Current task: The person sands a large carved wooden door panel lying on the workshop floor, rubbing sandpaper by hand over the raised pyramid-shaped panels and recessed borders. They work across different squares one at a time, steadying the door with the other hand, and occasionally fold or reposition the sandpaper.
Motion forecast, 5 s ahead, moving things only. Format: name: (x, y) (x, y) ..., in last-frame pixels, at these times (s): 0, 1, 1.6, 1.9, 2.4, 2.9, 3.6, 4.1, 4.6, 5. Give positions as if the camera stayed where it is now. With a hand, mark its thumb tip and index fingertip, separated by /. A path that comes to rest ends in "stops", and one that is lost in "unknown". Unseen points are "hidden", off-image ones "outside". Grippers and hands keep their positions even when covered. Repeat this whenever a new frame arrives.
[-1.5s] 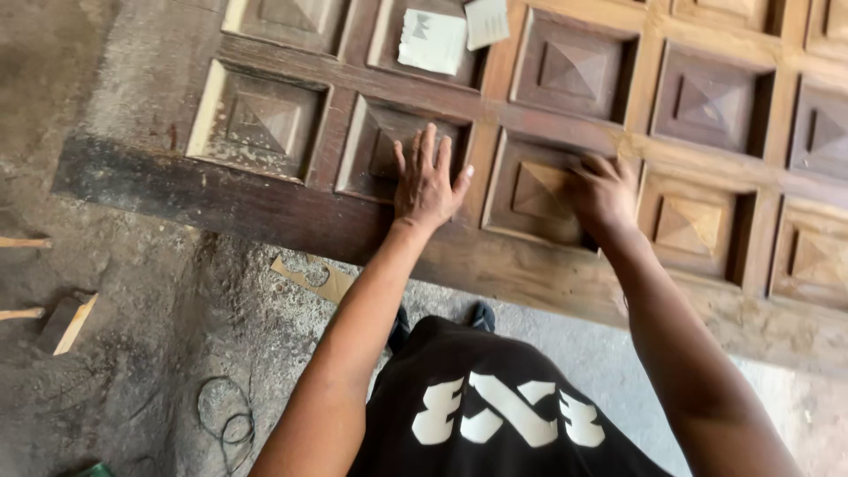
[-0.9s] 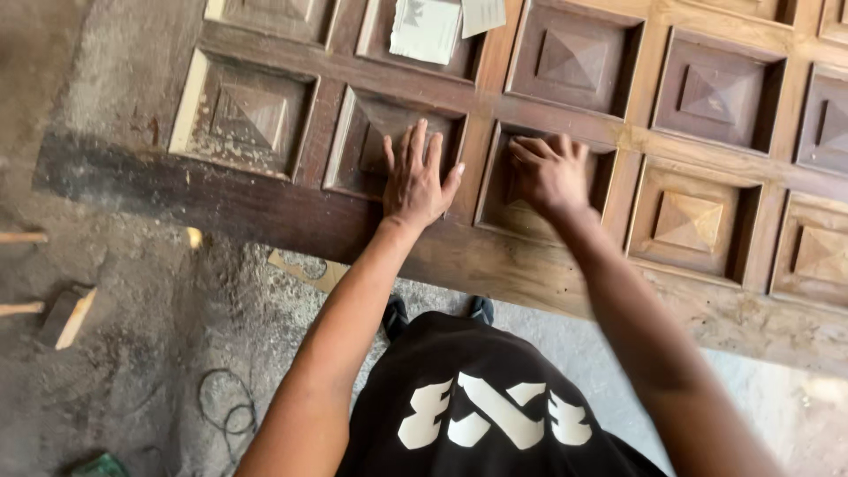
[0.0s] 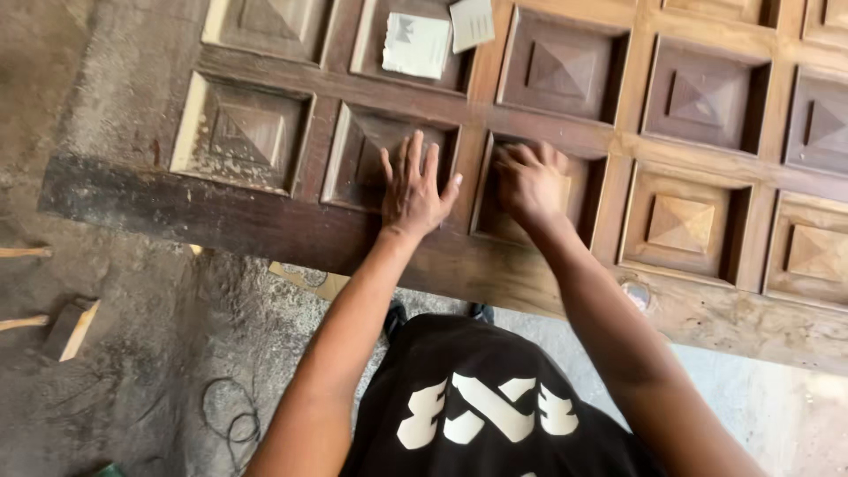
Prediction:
small folded piece of sandpaper: (501, 155) (493, 155) (504, 166) (504, 166) (502, 163) (499, 161) (513, 136) (487, 136) (528, 143) (481, 159)
right hand: (526, 179)/(517, 165) (523, 181)/(511, 165) (529, 190)/(518, 179) (527, 189)/(517, 184) (537, 192)/(522, 187) (512, 196)/(504, 177) (530, 160)/(516, 142) (500, 164)/(491, 145) (519, 155)/(510, 137) (479, 187)/(482, 192)

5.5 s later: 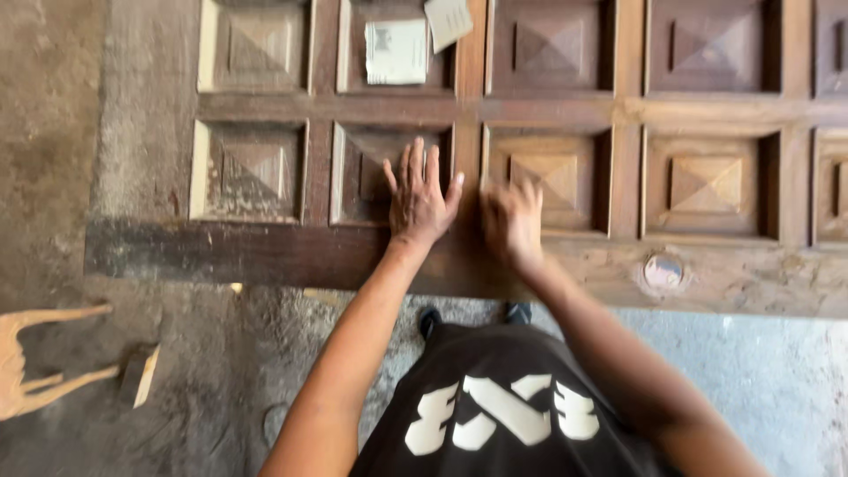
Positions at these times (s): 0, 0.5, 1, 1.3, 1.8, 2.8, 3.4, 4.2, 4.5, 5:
small folded piece of sandpaper: (485, 186) (493, 144) (547, 211) (517, 209) (498, 225) hidden (448, 196) (451, 198) (452, 199) (456, 218)
left hand: (460, 173)/(433, 144) (465, 159)/(440, 130) (512, 244)/(504, 197) (518, 221)/(529, 211) (494, 238)/(497, 215) (451, 191)/(447, 198) (452, 175)/(447, 180) (463, 176)/(454, 164) (446, 192)/(440, 188) (479, 227)/(456, 201)
right hand: (486, 175)/(487, 168) (487, 160)/(491, 156) (543, 233)/(543, 213) (532, 265)/(523, 237) (615, 221)/(592, 190) (679, 109)/(691, 85) (693, 115)/(699, 91) stops

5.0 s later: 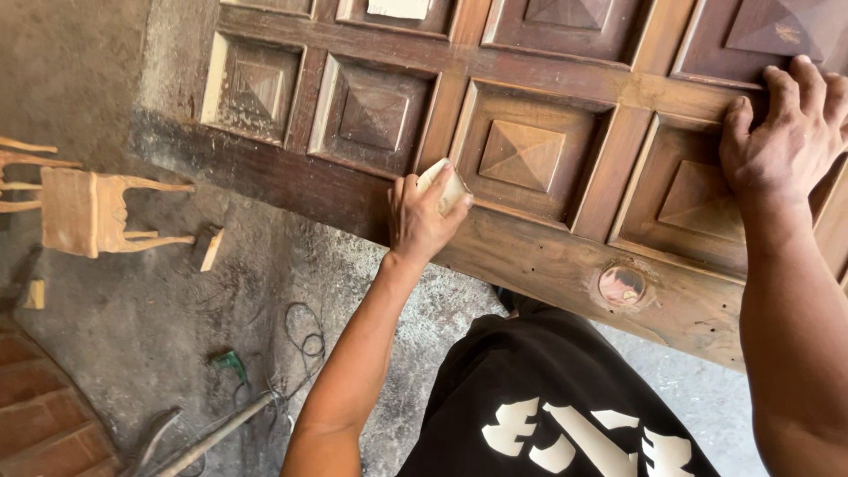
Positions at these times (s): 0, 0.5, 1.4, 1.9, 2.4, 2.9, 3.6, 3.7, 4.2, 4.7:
small folded piece of sandpaper: (444, 184) (467, 148) (483, 112) (464, 170) (440, 178) (511, 246) (487, 249) (470, 250) (586, 127) (500, 148)
left hand: (465, 199)/(449, 167) (480, 157)/(479, 142) (483, 140)/(482, 130) (476, 152)/(475, 146) (446, 187)/(452, 186) (501, 246)/(491, 194) (479, 225)/(490, 223) (476, 226)/(489, 224) (458, 128)/(434, 82) (467, 120)/(434, 78)
right hand: (751, 121)/(770, 91) (758, 108)/(782, 79) (755, 119)/(779, 89) (751, 114)/(776, 84) (741, 107)/(765, 79) (598, 200)/(600, 175) (497, 263)/(483, 224) (479, 269)/(474, 218) (572, 134)/(573, 142) (503, 164)/(508, 167)

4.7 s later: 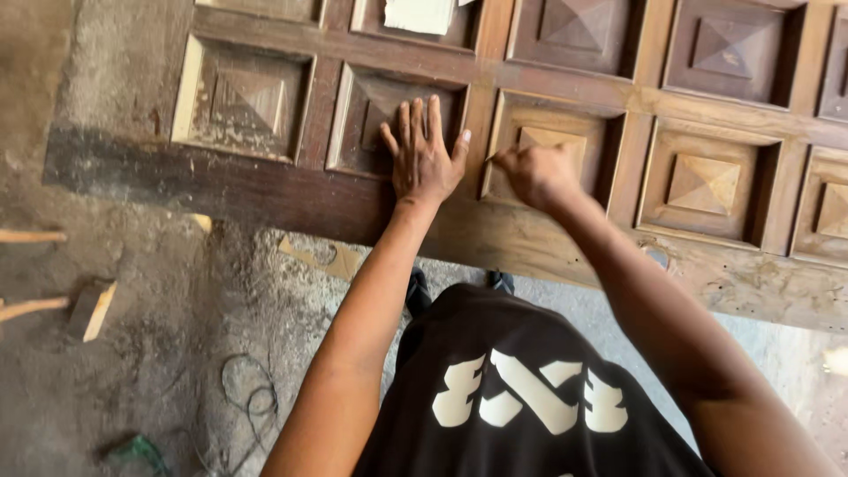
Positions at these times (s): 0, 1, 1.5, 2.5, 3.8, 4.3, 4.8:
small folded piece of sandpaper: (493, 159) (493, 195) (498, 204) (444, 165) (482, 129) (529, 196) (574, 189)
left hand: (468, 133)/(431, 94) (475, 132)/(437, 95) (463, 130)/(436, 99) (436, 167)/(440, 160) (482, 131)/(477, 133) (510, 224)/(515, 210) (381, 420)/(390, 383)
right hand: (500, 173)/(498, 177) (493, 190)/(508, 208) (497, 207)/(502, 206) (516, 222)/(534, 183) (524, 220)/(541, 183) (513, 235)/(537, 191) (567, 211)/(572, 187)

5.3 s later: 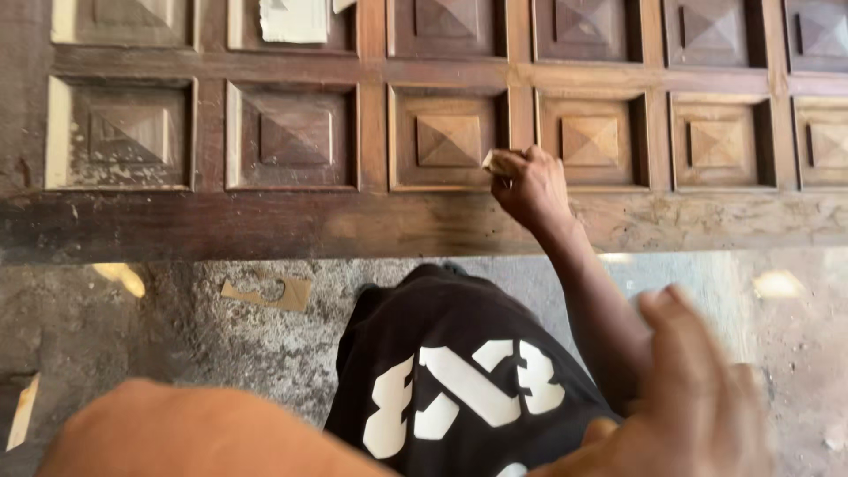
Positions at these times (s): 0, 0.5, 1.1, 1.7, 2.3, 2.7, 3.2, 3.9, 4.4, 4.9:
small folded piece of sandpaper: (497, 163) (497, 191) (489, 124) (486, 123) (487, 167) (486, 143) (485, 112) (484, 111) (493, 167) (486, 107)
left hand: (551, 345)/(601, 314) (441, 247)/(472, 217) (372, 143)/(327, 112) (370, 143)/(326, 117) (368, 142)/(329, 121) (367, 142)/(328, 120) (364, 141)/(327, 118) (366, 139)/(330, 119) stops
right hand: (502, 178)/(499, 162) (499, 179)/(504, 177) (494, 150)/(492, 142) (484, 157)/(483, 142) (479, 159)/(480, 145) (486, 158)/(487, 140) (484, 145)/(483, 132) (482, 134)/(483, 126) (483, 163)/(484, 147) (488, 135)/(490, 127)

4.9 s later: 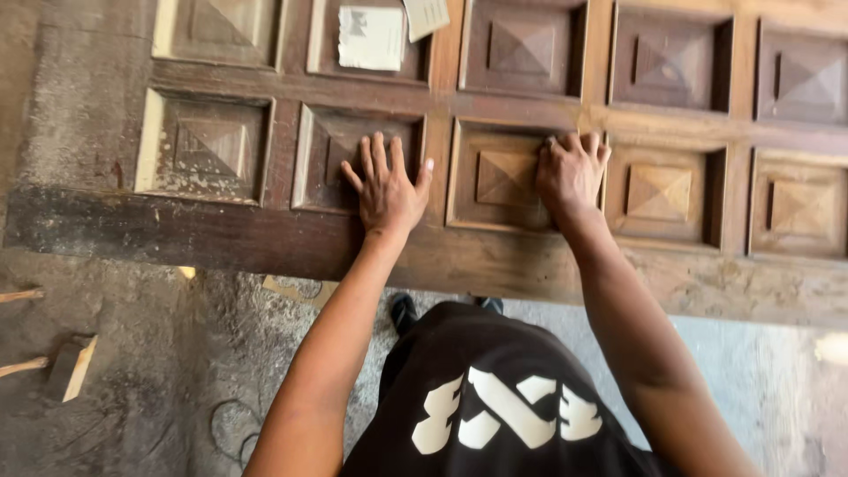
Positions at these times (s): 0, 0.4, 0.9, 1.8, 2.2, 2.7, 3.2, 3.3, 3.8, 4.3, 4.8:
small folded piece of sandpaper: (550, 142) (470, 135) hidden hidden hidden hidden (575, 188) (582, 142) (586, 203) (564, 193) (567, 169)
left hand: (429, 162)/(392, 139) (429, 161)/(394, 139) (432, 160)/(397, 138) (428, 160)/(393, 138) (432, 159)/(396, 137) (432, 156)/(398, 136) (433, 159)/(396, 138) (432, 159)/(396, 137) (432, 161)/(395, 139) (430, 160)/(393, 139) (410, 153)/(367, 137)
right hand: (548, 170)/(551, 162) (501, 158)/(485, 139) (534, 145)/(504, 135) (551, 164)/(558, 172) (557, 176)/(564, 184) (588, 179)/(569, 178) (589, 183)/(571, 191) (589, 170)/(577, 174) (601, 178)/(573, 181) (574, 195)/(564, 196) (581, 169)/(595, 160)

